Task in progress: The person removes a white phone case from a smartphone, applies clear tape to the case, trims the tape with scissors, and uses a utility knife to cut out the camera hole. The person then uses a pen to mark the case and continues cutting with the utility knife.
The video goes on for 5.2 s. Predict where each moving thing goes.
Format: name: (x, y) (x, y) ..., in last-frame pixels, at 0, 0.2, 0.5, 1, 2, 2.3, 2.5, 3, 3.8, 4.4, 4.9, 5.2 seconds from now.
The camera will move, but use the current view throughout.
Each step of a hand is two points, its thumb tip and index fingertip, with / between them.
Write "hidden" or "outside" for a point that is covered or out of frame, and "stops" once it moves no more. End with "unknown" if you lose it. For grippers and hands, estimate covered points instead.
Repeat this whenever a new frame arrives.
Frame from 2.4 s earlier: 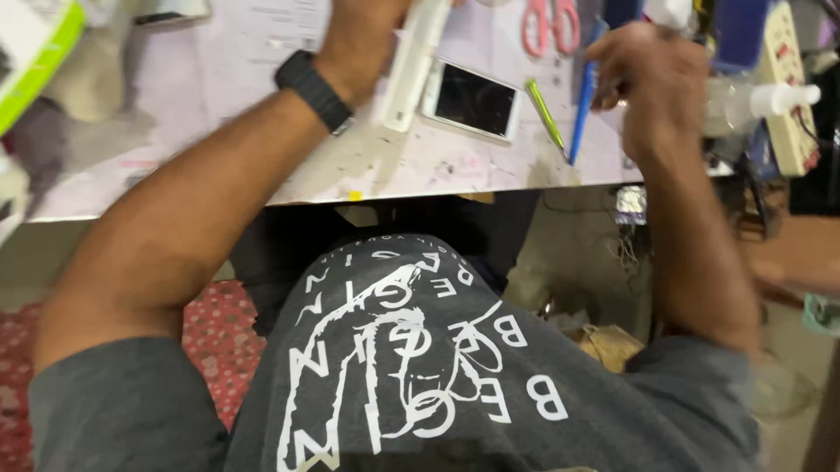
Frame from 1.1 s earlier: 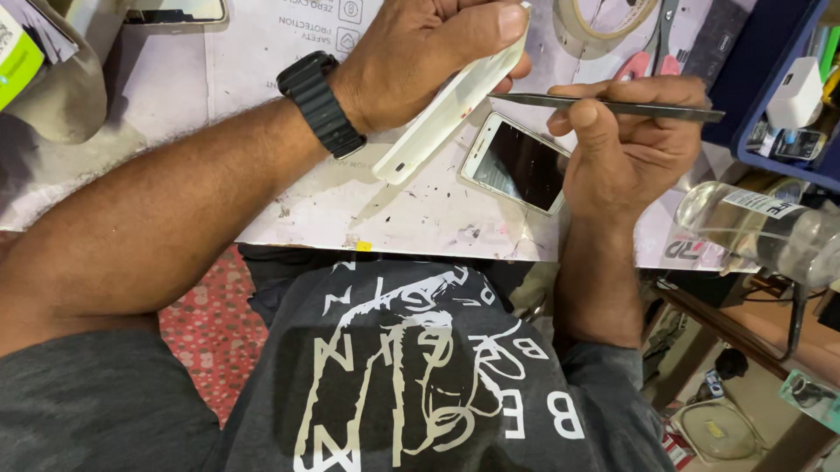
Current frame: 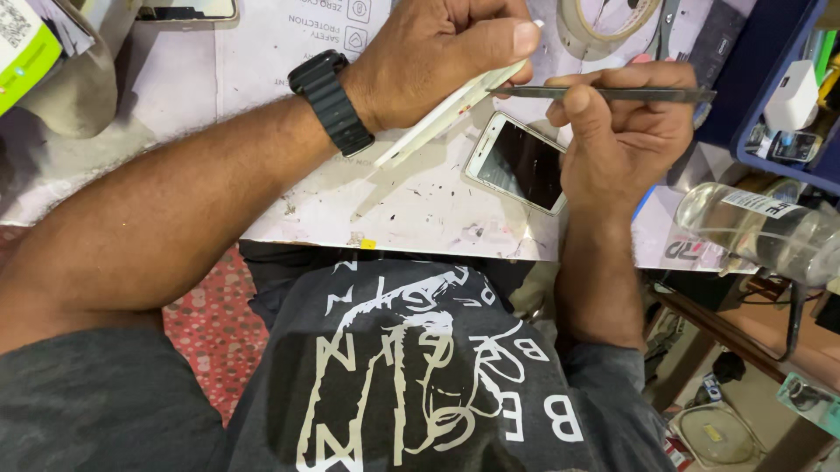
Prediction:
dark metal tweezers: (604, 94) (603, 94) (606, 90) (614, 97) (614, 92) (615, 90) (614, 93) (663, 91) (612, 107) (573, 104) (561, 121) (567, 121)
left hand: (533, 38)/(518, 79) (532, 41)/(518, 77) (532, 39)/(519, 76) (529, 23)/(517, 69) (529, 18)/(514, 73) (530, 23)/(505, 76) (527, 22)/(506, 73) (525, 16)/(517, 67) (515, 7)/(511, 54) (515, 12)/(497, 66) outside/(508, 56) outside/(504, 59)
right hand: (576, 92)/(615, 82) (571, 94)/(614, 85) (579, 92)/(619, 80) (597, 91)/(636, 78) (591, 91)/(628, 84) (593, 87)/(631, 77) (589, 87)/(630, 80) (644, 79)/(705, 37) (561, 95)/(561, 81) (527, 94)/(536, 79) (509, 97)/(525, 93) (511, 96)/(531, 89)

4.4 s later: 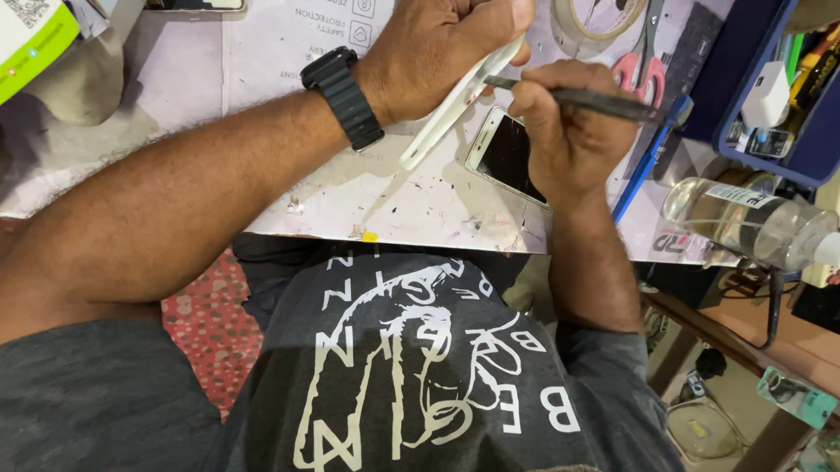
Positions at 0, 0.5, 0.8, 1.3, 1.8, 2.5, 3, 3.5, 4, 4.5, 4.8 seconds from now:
white phone case: (462, 97) (462, 91) (461, 90) (464, 88) (461, 92) (459, 97) (460, 94) (461, 75) (467, 45) (471, 22) (506, 19)
dark metal tweezers: (572, 97) (561, 114) (567, 114) (579, 100) (585, 111) (580, 111) (577, 115) hidden hidden hidden (749, 149)
pink-handled scissors: (644, 50) (644, 50) (644, 50) (644, 50) (644, 50) (644, 50) (644, 50) (644, 50) (651, 42) (679, 148) (533, 153)
left hand: (518, 5)/(498, 60) outside/(508, 50) outside/(505, 52) (523, 0)/(493, 56) outside/(510, 48) (519, 3)/(503, 53) outside/(499, 54) outside/(510, 33) outside outside outside
right hand: (527, 87)/(536, 72) (510, 90)/(526, 85) (512, 88)/(532, 82) (521, 83)/(532, 77) (528, 90)/(541, 85) (532, 86)/(541, 80) (532, 86)/(541, 83) (645, 75)/(649, 78) (629, 39)/(646, 49) (682, 115)/(677, 108) (506, 165)/(524, 115)

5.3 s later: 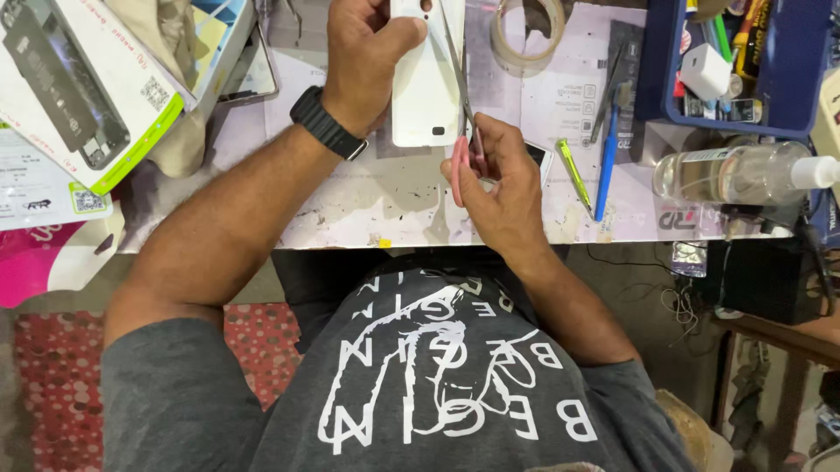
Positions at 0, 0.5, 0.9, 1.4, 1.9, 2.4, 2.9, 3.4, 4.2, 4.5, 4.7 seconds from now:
white phone case: (428, 68) (432, 69) (434, 70) (434, 71) (431, 79) (418, 115) (421, 121) (404, 122) (392, 98) (407, 99) (416, 99)
pink-handled scissors: (465, 128) (476, 125) (476, 125) (479, 127) (584, 56) (564, 66) stops
left hand: (416, 27)/(423, 20) (422, 30)/(426, 16) (424, 30)/(428, 19) (424, 29)/(428, 21) (422, 41)/(433, 29) (404, 71)/(406, 72) (400, 78)/(393, 90) (399, 80)/(402, 85) (389, 63)/(388, 64) (403, 62)/(391, 72) (412, 61)/(408, 71)
right hand: (457, 156)/(474, 121) (465, 149)/(483, 124) (470, 147)/(485, 122) (471, 141)/(485, 124) (579, 62)/(598, 63) (618, 86)/(625, 99) (594, 174)/(604, 163) (546, 170)/(562, 152) (663, 78)/(686, 56) (683, 44)/(699, 35) outside

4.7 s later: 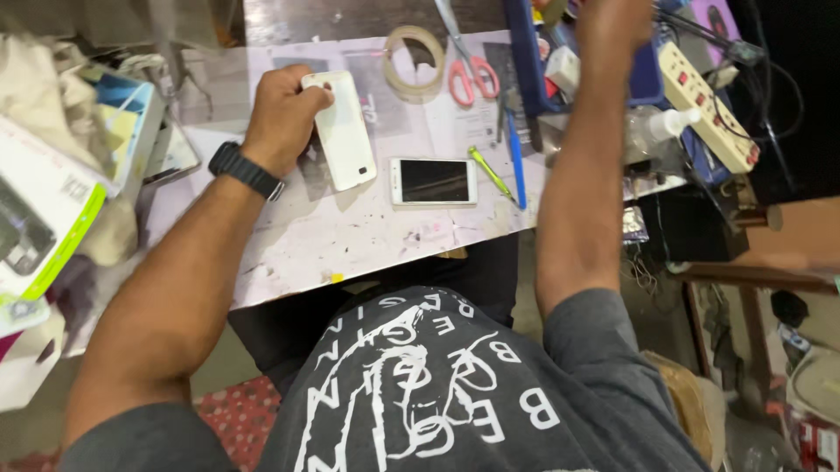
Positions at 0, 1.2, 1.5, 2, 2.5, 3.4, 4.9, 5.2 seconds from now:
white phone case: (340, 130) (339, 157) (341, 153) (343, 158) (344, 159) (329, 167) (314, 178) (317, 179)
green utility knife: hidden (478, 134) (430, 164) (430, 178) (430, 173) (426, 149) (413, 143) (416, 139)
white smartphone: (433, 181) (454, 170) (416, 174) stops
left hand: (328, 96)/(327, 106) (337, 117)/(355, 131) (343, 107)/(362, 118) (334, 99)/(366, 107) (327, 98)/(368, 114) (320, 91)/(352, 121) (327, 94)/(354, 134) (326, 96)/(353, 131)
right hand: outside/(586, 0) (479, 168)/(469, 159) (440, 186)/(424, 167) (442, 196)/(441, 158) (412, 173)/(417, 153) (407, 149)/(417, 132) (400, 158)/(399, 147) (403, 154)/(400, 139)

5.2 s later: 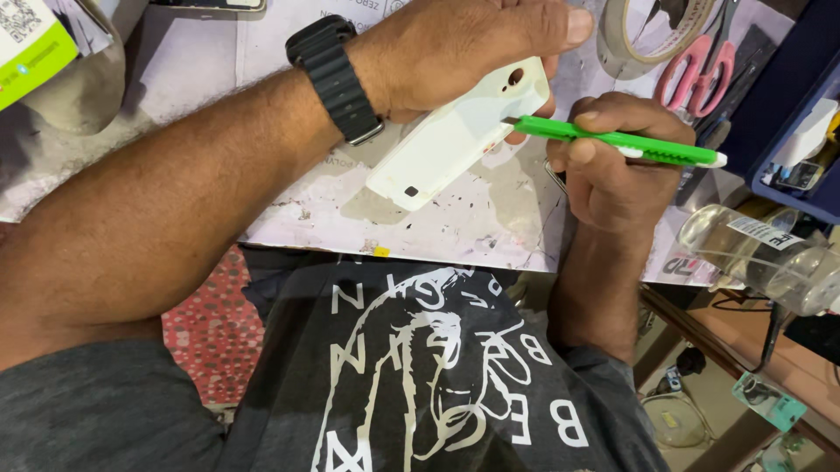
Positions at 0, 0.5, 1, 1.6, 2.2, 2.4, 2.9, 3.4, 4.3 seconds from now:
green utility knife: (617, 142) (604, 143) (611, 142) (614, 140) (605, 132) (597, 137) (612, 131) (604, 129) (677, 139)
left hand: (581, 24)/(547, 80) (588, 30)/(547, 87) (580, 22)/(545, 64) (572, 21)/(545, 60) (540, 53)/(540, 44) (541, 58)/(548, 44) (542, 52)/(539, 50) (535, 68)/(534, 54) (553, 39)/(546, 70)
right hand: (582, 147)/(590, 121) (567, 148)/(571, 129) (573, 146)/(585, 121) (573, 140)/(584, 122) (567, 135)/(574, 119) (563, 143)/(568, 124) (572, 132)/(582, 118) (567, 133)/(574, 117) (651, 152)/(671, 115)

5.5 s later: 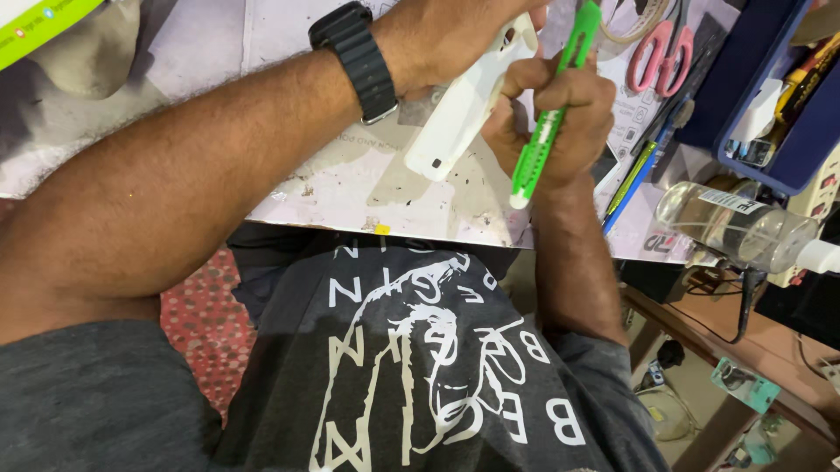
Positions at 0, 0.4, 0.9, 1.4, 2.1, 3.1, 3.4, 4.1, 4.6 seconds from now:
white phone case: (469, 97) (468, 92) (466, 101) (468, 97) (477, 97) (473, 105) (470, 105) (464, 119) (461, 119)
green utility knife: (555, 102) (601, 133) (557, 112) (552, 97) (610, 109) (586, 163) (579, 174) (632, 143) (623, 132)
left hand: (521, 10)/(534, 15) outside/(540, 31) (527, 26)/(534, 19) (534, 30)/(538, 10) outside/(552, 28) (562, 2)/(553, 37) (569, 12)/(546, 46) (576, 31)/(534, 71) (576, 28)/(528, 77)
right hand: (504, 86)/(546, 95) (527, 115)/(594, 125) (498, 86)/(542, 98) (500, 77)/(548, 86) (531, 106)/(605, 95) (521, 144)/(576, 152) (563, 174)/(580, 133) (586, 128)/(604, 106) (576, 122)/(584, 100)

